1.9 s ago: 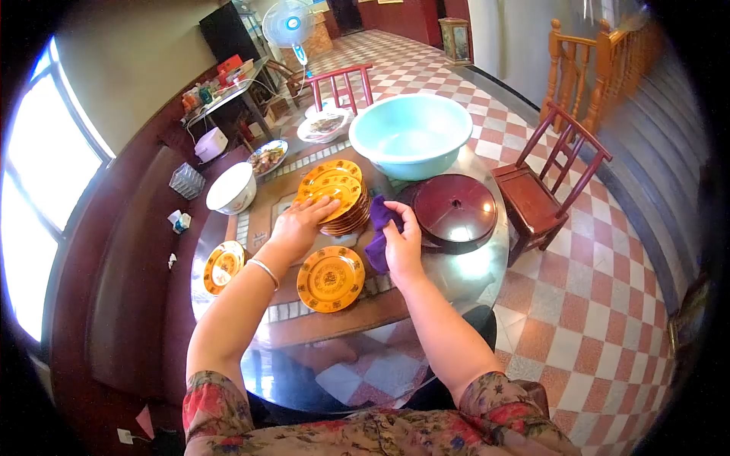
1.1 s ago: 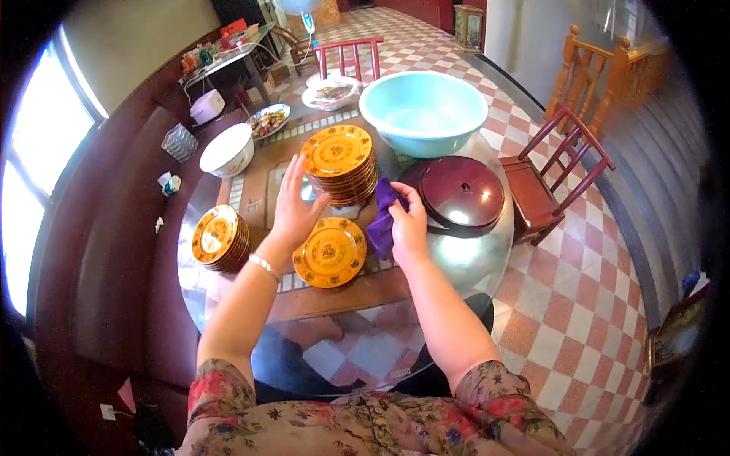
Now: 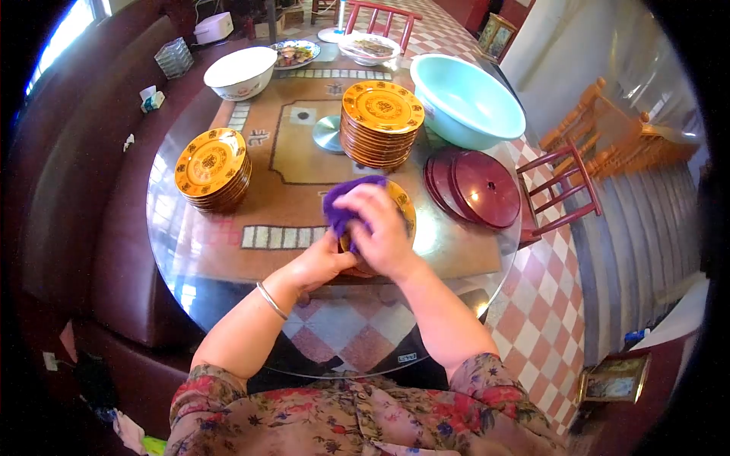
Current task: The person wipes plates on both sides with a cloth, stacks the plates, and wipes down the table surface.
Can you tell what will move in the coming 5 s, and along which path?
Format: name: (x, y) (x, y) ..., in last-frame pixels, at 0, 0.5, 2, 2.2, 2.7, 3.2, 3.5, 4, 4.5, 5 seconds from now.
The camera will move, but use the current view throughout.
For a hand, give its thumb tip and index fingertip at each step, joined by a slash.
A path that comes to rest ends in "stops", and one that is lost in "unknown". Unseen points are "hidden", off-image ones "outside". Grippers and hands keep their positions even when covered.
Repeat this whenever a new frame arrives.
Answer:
purple cloth: (348, 202) (365, 193) (398, 213) (375, 229) (402, 203) (379, 219) (393, 217) (395, 209) (400, 212) (392, 216)
yellow patterned plate: (376, 222) (368, 211) (348, 188) (328, 184) (355, 217) (337, 189) (350, 230) (349, 208) (357, 212) (366, 262)
left hand: (361, 259)/(362, 214) (355, 255)/(353, 201) (350, 223)/(343, 193) (320, 210)/(315, 189) (333, 234)/(341, 214) (336, 221)/(334, 200) (323, 220)/(332, 210) (326, 237)/(335, 214) (339, 225)/(333, 187) (351, 243)/(359, 220)
right hand: (351, 223)/(344, 204) (363, 221)/(354, 204) (379, 198)/(379, 183) (377, 199)/(373, 184) (393, 194)/(394, 178) (369, 205)/(374, 187) (381, 212)/(377, 193) (384, 203)/(391, 179) (388, 198)/(392, 179) (379, 210)/(384, 190)

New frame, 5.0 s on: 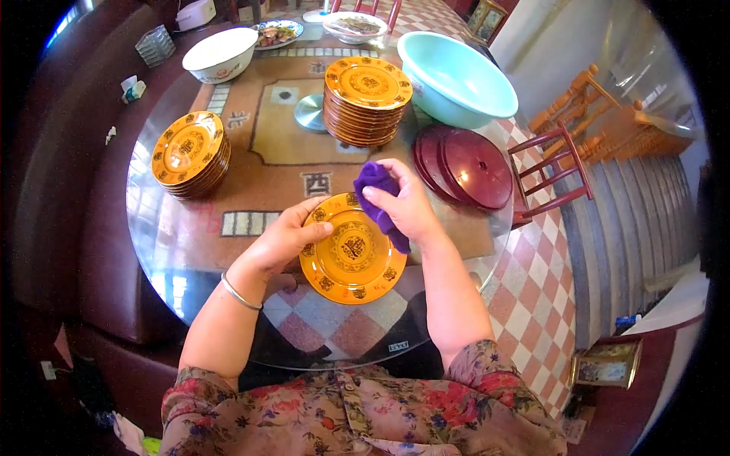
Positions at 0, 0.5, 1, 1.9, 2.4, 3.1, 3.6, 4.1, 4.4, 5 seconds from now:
purple cloth: (379, 197) (353, 171) (382, 184) (391, 170) (338, 185) (323, 200) (340, 188) (341, 191) (419, 174) (419, 177)
yellow patterned plate: (352, 247) (338, 206) (311, 175) (331, 174) (344, 187) (310, 162) (335, 190) (317, 179) (315, 111) (370, 85)
left hand: (336, 228)/(344, 203) (311, 194)/(312, 172) (265, 174)/(270, 158) (335, 221)/(338, 191) (339, 241)/(344, 215) (267, 178)/(302, 171) (294, 189)/(321, 189) (285, 184)/(305, 179) (318, 143)/(320, 130) (375, 116)/(395, 92)
right hand: (366, 191)/(370, 170) (358, 195)/(354, 176) (389, 164)/(382, 154) (407, 188)/(390, 159) (328, 228)/(318, 209) (322, 235)/(315, 213) (340, 226)/(331, 209) (334, 228)/(327, 208) (439, 153)/(438, 143) (435, 152)/(432, 146)

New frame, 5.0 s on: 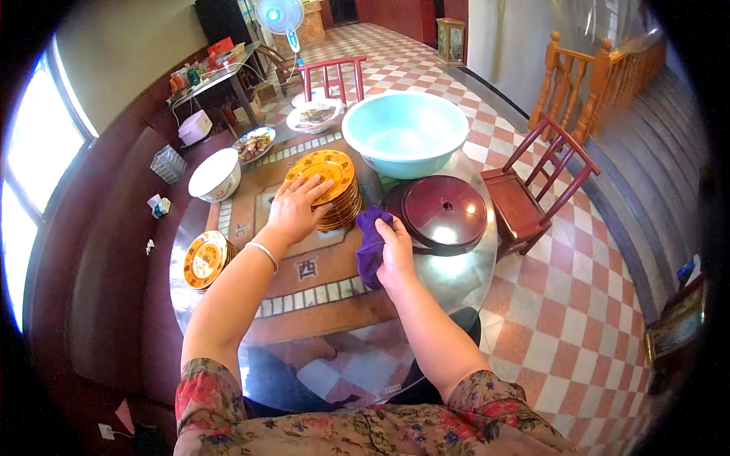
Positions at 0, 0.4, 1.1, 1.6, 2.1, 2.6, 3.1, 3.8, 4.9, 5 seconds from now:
purple cloth: (372, 244) (374, 246) (367, 255) (372, 240) (371, 237) (269, 313) (272, 314) (241, 210) (209, 226) (210, 232)
yellow patterned plate: (205, 259) (205, 259) (227, 266) (322, 274) (316, 278) stops
short stack of yellow plates: (213, 263) (213, 263) (234, 274) (328, 283) stops
left hand: (322, 207)/(330, 181) (301, 194)/(283, 163) (217, 252)/(221, 247) (299, 258)/(299, 250) (297, 285)/(285, 257) (218, 298)/(246, 284) (278, 336)/(277, 308) (248, 214)/(246, 202) (218, 228)/(212, 218) (221, 235)/(215, 225)
right hand: (378, 219)/(377, 213) (372, 225)/(372, 217) (360, 232)/(358, 225) (365, 231)/(361, 222) (361, 233)/(357, 226) (256, 315)/(250, 299) (328, 274)/(321, 267) (338, 259)/(331, 253) stops

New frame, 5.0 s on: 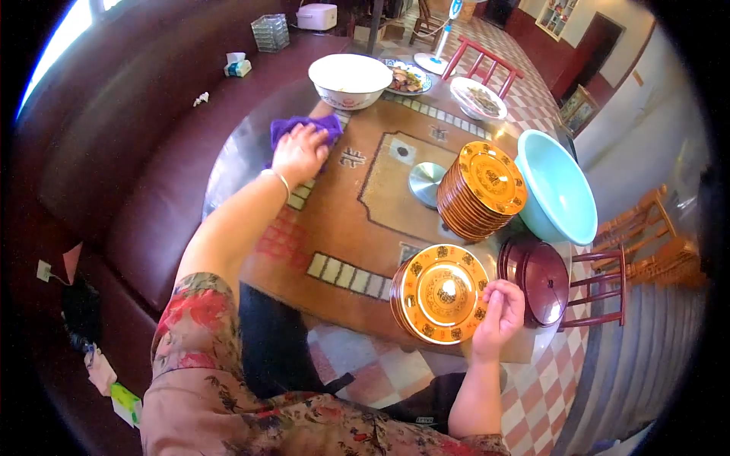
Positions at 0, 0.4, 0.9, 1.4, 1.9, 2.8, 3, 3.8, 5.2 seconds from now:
purple cloth: (303, 133) (283, 304) (245, 140) (309, 190) (384, 204) (238, 189) (317, 281) (326, 192) (326, 192)
left hand: (324, 149)/(322, 132) (280, 349)/(295, 321) (249, 153)/(251, 135) (309, 220)/(327, 198) (388, 225)/(407, 210) (254, 206)/(256, 183) (316, 327)/(338, 304) (335, 105)/(315, 102) (378, 168)/(385, 150)

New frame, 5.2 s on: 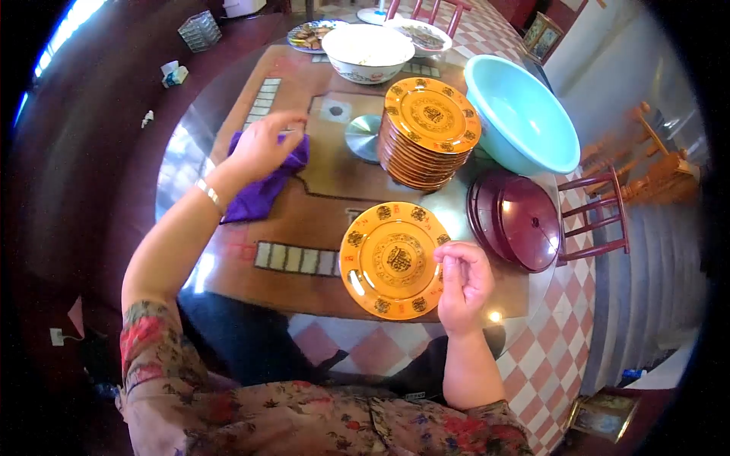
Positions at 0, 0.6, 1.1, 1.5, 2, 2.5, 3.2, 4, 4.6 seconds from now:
purple cloth: (262, 180) (295, 163) (231, 81) (183, 167) (286, 303) (337, 360) (395, 356) (401, 338) (414, 239)
yellow patterned plate: (397, 260) (397, 260) (397, 260) (397, 260) (397, 260) (397, 260) (371, 258) (303, 267) (303, 267)
short stack of yellow plates: (396, 263) (396, 263) (396, 263) (396, 263) (396, 263) (396, 263) (370, 265) (305, 271) (305, 271)
left hand: (298, 138)/(303, 116) (303, 191)/(319, 171) (244, 80)/(241, 71) (196, 173)/(199, 159) (289, 346)/(304, 325) (354, 401)/(376, 383) (408, 401)/(432, 383) (397, 383)/(413, 378) (401, 414)/(419, 416)
right hand: (447, 256)/(445, 252) (447, 257)/(444, 252) (447, 256)/(444, 254) (468, 256)/(467, 250) (477, 240)/(475, 232) (480, 229)/(480, 220) (430, 256)/(419, 220) (411, 339)/(420, 307) (391, 236)/(404, 202)

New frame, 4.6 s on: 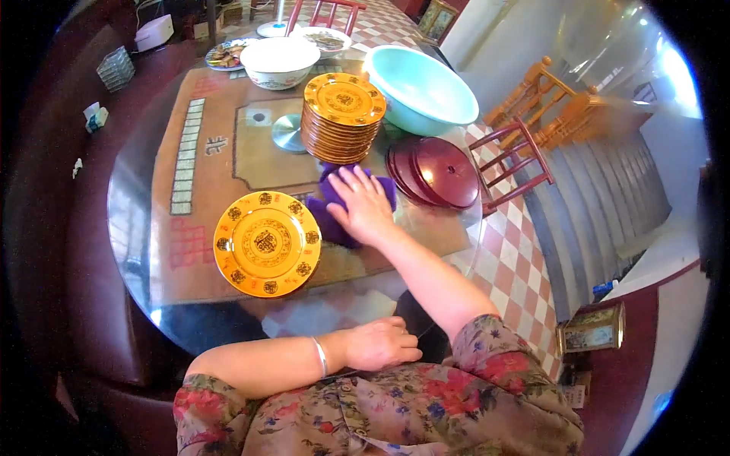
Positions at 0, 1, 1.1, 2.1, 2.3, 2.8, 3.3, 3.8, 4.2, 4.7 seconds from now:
purple cloth: (351, 205) (375, 277) (372, 232) (384, 315) (424, 287) (366, 276) (367, 243) (417, 248) (437, 290) (459, 269)
yellow patterned plate: (267, 243) (267, 243) (267, 243) (280, 283) (370, 267) (373, 269) (381, 281) (368, 262) (392, 266) (399, 277)
left hand: (398, 361)/(415, 355) (309, 334)/(320, 324) (236, 280)/(192, 245) (266, 321)/(235, 268) (350, 305)/(338, 255) (370, 320)/(352, 257) (373, 321)/(367, 267) (357, 311)/(342, 253) (374, 323)/(362, 254) (368, 310)/(405, 290)
right hand: (331, 206)/(335, 176) (363, 289)/(357, 257) (360, 240)/(364, 209) (389, 324)/(384, 306) (437, 273)/(429, 258) (379, 285)/(374, 271) (366, 255)/(368, 244) (417, 260)/(421, 243) (433, 273)/(426, 255) (442, 278)/(442, 246)

